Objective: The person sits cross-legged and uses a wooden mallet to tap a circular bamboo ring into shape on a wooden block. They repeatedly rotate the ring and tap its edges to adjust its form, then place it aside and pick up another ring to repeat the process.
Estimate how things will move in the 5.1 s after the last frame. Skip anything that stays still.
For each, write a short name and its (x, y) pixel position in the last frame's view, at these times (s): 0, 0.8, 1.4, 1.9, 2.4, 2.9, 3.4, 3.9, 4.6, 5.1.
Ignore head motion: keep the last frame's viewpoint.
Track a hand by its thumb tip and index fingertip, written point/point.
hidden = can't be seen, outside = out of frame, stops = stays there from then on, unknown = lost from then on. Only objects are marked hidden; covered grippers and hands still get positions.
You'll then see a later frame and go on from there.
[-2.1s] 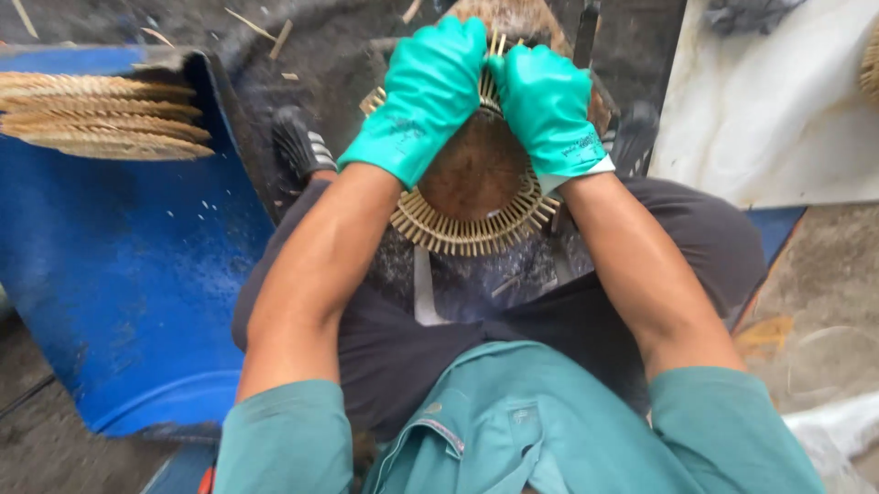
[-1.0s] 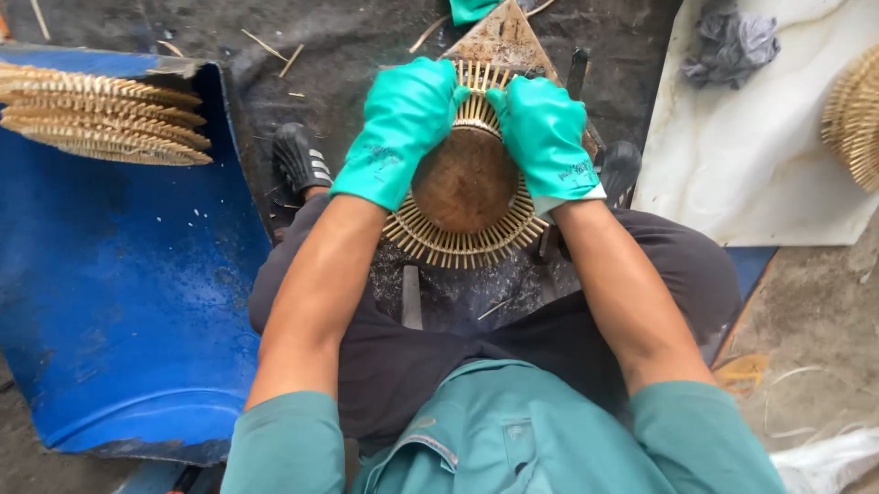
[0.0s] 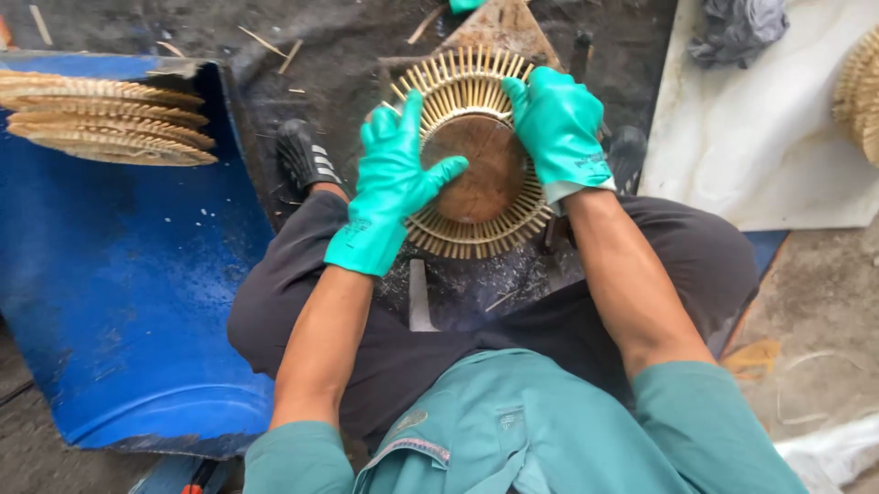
spoked bamboo ring: (470, 155) (472, 152) (468, 170) (469, 165) (464, 147) (462, 165) (462, 178) (468, 150) (473, 180) (474, 168)
left hand: (460, 169)/(410, 93) (455, 181)/(406, 98) (398, 166)/(365, 140) (463, 80)/(461, 80) (467, 48)/(462, 47) (413, 107)/(410, 88) (449, 118)/(438, 109) (464, 63)/(466, 58) (414, 131)/(410, 117) (462, 149)/(439, 88)
right hand: (505, 82)/(535, 95) (518, 90)/(547, 103) (559, 155)/(560, 168) (490, 91)/(512, 94) (492, 71)/(499, 72) (547, 99)/(575, 108) (504, 113)/(528, 114) (491, 76)/(514, 82) (521, 120)/(545, 129) (501, 93)/(528, 102)

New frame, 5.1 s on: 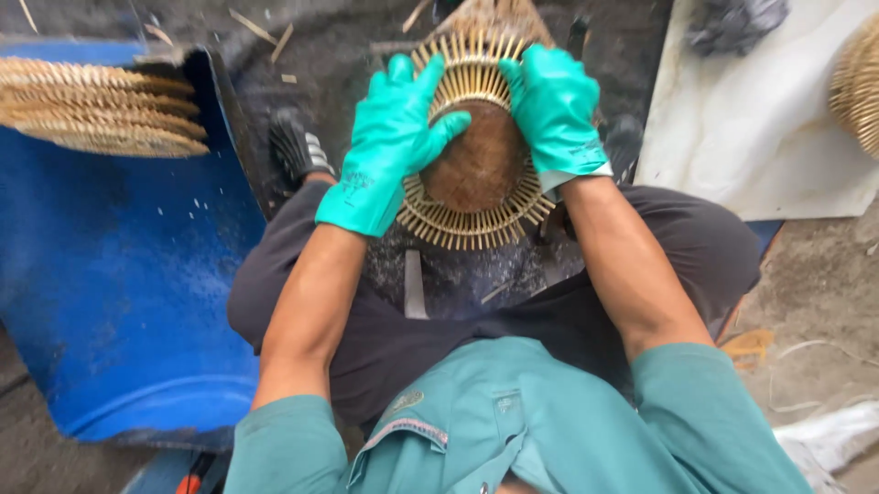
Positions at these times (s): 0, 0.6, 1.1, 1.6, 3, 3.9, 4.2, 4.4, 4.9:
spoked bamboo ring: (472, 143) (478, 120) (471, 136) (476, 125) (462, 114) (480, 84) (487, 96) stops
long dark metal blade: (567, 110) (567, 110) (567, 110) (567, 110) hidden (608, 76) (662, 81) (608, 146) (604, 168)
flat bamboo stick: hidden hidden hidden hidden (590, 57) (599, 56) (620, 93) (577, 139) (566, 153)
left hand: (460, 122)/(435, 57) (466, 157)/(418, 62) (457, 160)/(413, 60) (451, 141)/(399, 53) (415, 145)/(380, 94) (495, 129)/(468, 39) (506, 107)/(476, 30) (546, 105)/(532, 54) (534, 110)/(532, 110)
right hand: (501, 64)/(529, 73) (530, 60)/(559, 66) (545, 104)/(571, 112) (562, 98)/(579, 118) (608, 108)/(618, 96) (589, 98)/(598, 105) (635, 122)/(645, 110) (600, 172)/(610, 159) (594, 184)/(603, 177)

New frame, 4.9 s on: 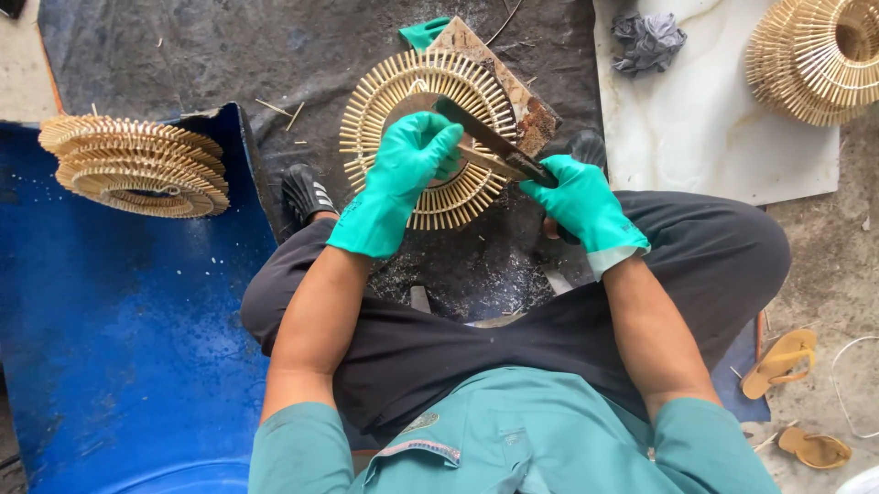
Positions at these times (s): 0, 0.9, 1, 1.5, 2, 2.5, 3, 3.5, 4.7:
long dark metal blade: (505, 151) (527, 106) (525, 107) (540, 215) (524, 222) (528, 216) (588, 135) (542, 127) (537, 234)
flat bamboo stick: (494, 165) (537, 136) (535, 137) (514, 225) (504, 229) (510, 228) (556, 144) (537, 140) (514, 243)
left hand: (456, 132)/(456, 134) (441, 181)/(422, 108) (441, 182)/(421, 111) (443, 176)/(419, 106) (444, 175)/(419, 106) (445, 173)/(418, 104) (444, 175)/(421, 106) stops
right hand: (523, 185)/(533, 181) (528, 137)/(544, 127) (526, 138)/(541, 127) (542, 211)/(523, 226) (519, 214)/(506, 227) (525, 208)/(508, 224) (556, 146)/(571, 151) (521, 142)/(544, 129) (525, 221)/(517, 242)

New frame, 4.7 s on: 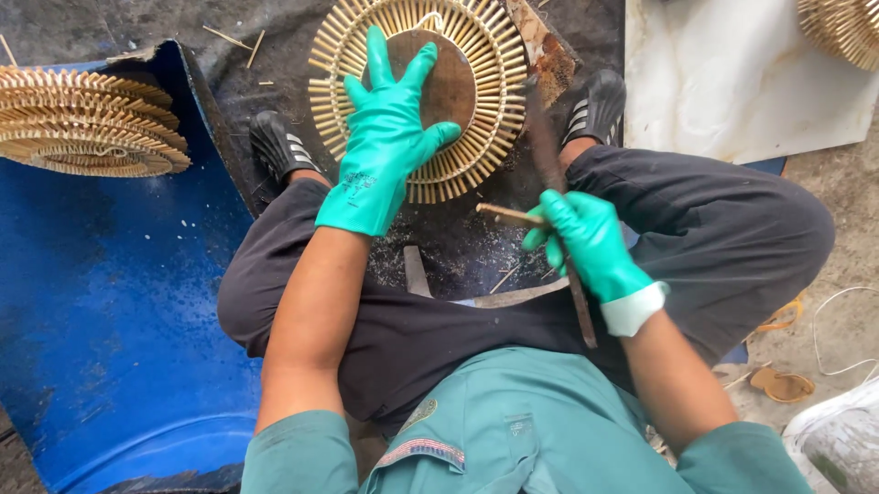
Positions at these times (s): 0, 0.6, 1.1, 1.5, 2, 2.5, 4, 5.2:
spoked bamboo ring: (418, 91) (419, 88) (417, 89) (416, 89) (430, 82) (439, 90) (436, 96) (429, 104)
long dark metal blade: (560, 213) (576, 87) (551, 227) (547, 221) (658, 103) (593, 81) (727, 150) (656, 157)
flat bamboo stick: (533, 221) (563, 102) (525, 220) (518, 225) (604, 114) (580, 100) (625, 133) (566, 136)
left hand: (449, 139)/(430, 50) (449, 139)/(424, 47) (453, 131)/(413, 39) (446, 138)/(418, 45) (465, 133)/(430, 42) (462, 145)/(440, 48) (454, 147)/(444, 60) (434, 158)/(443, 86)
right hand: (547, 197)/(535, 217) (546, 100)/(579, 84) (545, 214)/(518, 231) (539, 213)/(515, 227) (616, 106)/(631, 113) (563, 90)/(589, 80) (650, 128)/(645, 114) (577, 141)/(579, 122)

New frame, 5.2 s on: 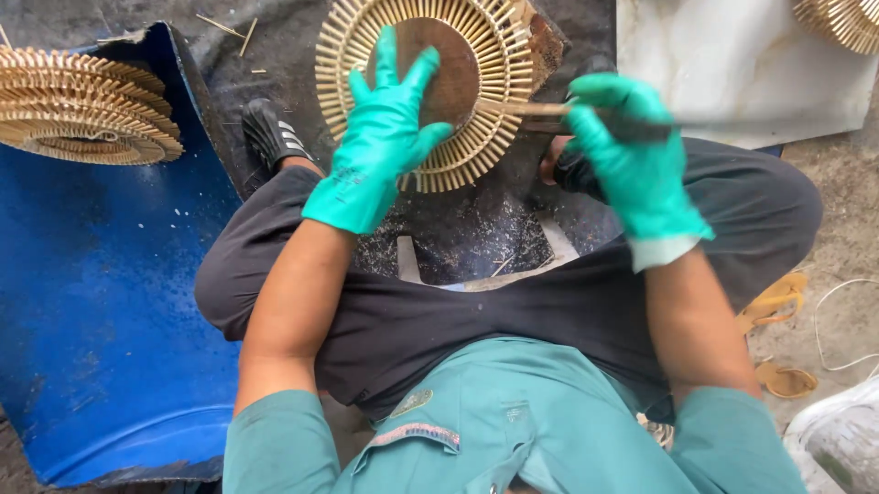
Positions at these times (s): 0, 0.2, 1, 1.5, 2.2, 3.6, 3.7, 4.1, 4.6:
long dark metal blade: (652, 130) (623, 74) (682, 159) (658, 66) (590, 188) (581, 91) (584, 93) (575, 96) (578, 62)
flat bamboo stick: (563, 110) (585, 104) (527, 124) (593, 90) (532, 186) (559, 103) (561, 106) (557, 108) (566, 77)
left hand: (429, 137)/(439, 62) (448, 136)/(432, 47) (446, 134)/(431, 48) (440, 135)/(428, 51) (437, 136)/(419, 48) (441, 132)/(419, 40) (442, 131)/(420, 40) (434, 138)/(427, 47) (447, 136)/(430, 39)
right hand: (574, 114)/(577, 95) (574, 102)/(582, 102) (540, 120)/(539, 104) (591, 86)/(596, 81) (562, 168)/(552, 169) (553, 98)/(566, 99) (553, 102)/(568, 100) (550, 105)/(563, 103) (555, 74)/(570, 65)

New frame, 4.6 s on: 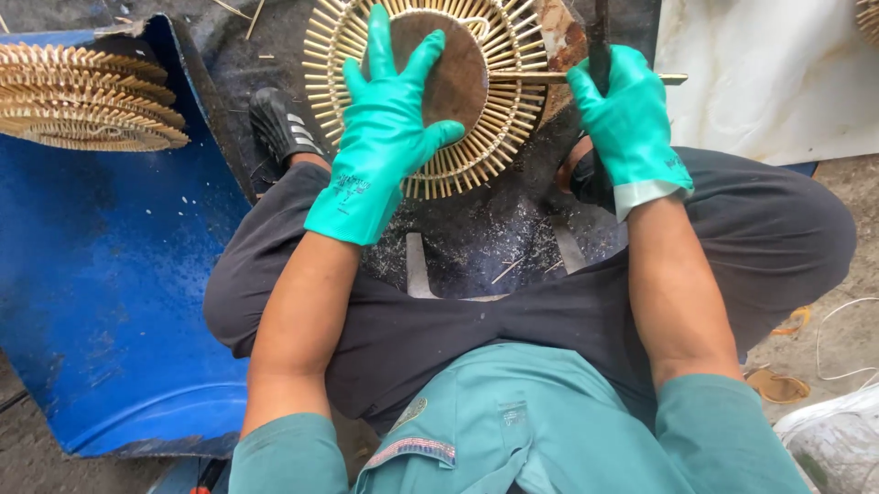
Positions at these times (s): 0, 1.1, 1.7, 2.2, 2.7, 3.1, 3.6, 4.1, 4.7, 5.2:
spoked bamboo ring: (426, 78) (422, 80) (435, 74) (435, 78) (440, 80) (445, 84) (441, 91) (440, 93) (433, 96) (426, 95)
long dark metal blade: (599, 62) (557, 219) (618, 87) (626, 70) (611, 76) (612, 68) (624, 66) (604, 71) (598, 78) (712, 184)
flat bamboo stick: (585, 78) (519, 222) (606, 79) (612, 77) (602, 86) (604, 78) (612, 74) (599, 84) (589, 83) (568, 144)
left hand: (453, 137)/(438, 33) (449, 140)/(436, 35) (456, 129)/(435, 24) (454, 144)/(452, 42) (460, 144)/(447, 39) (460, 144)/(437, 42) (450, 156)/(446, 58) (458, 159)/(441, 55) (452, 162)/(434, 60) (447, 155)/(435, 60)
right hand: (573, 74)/(590, 64) (534, 205)/(512, 219) (587, 77)/(615, 78) (587, 76)/(616, 73) (577, 84)/(611, 83) (580, 76)/(612, 70) (586, 74)/(617, 69) (573, 86)/(606, 81) (566, 83)/(593, 80) (559, 147)/(568, 128)

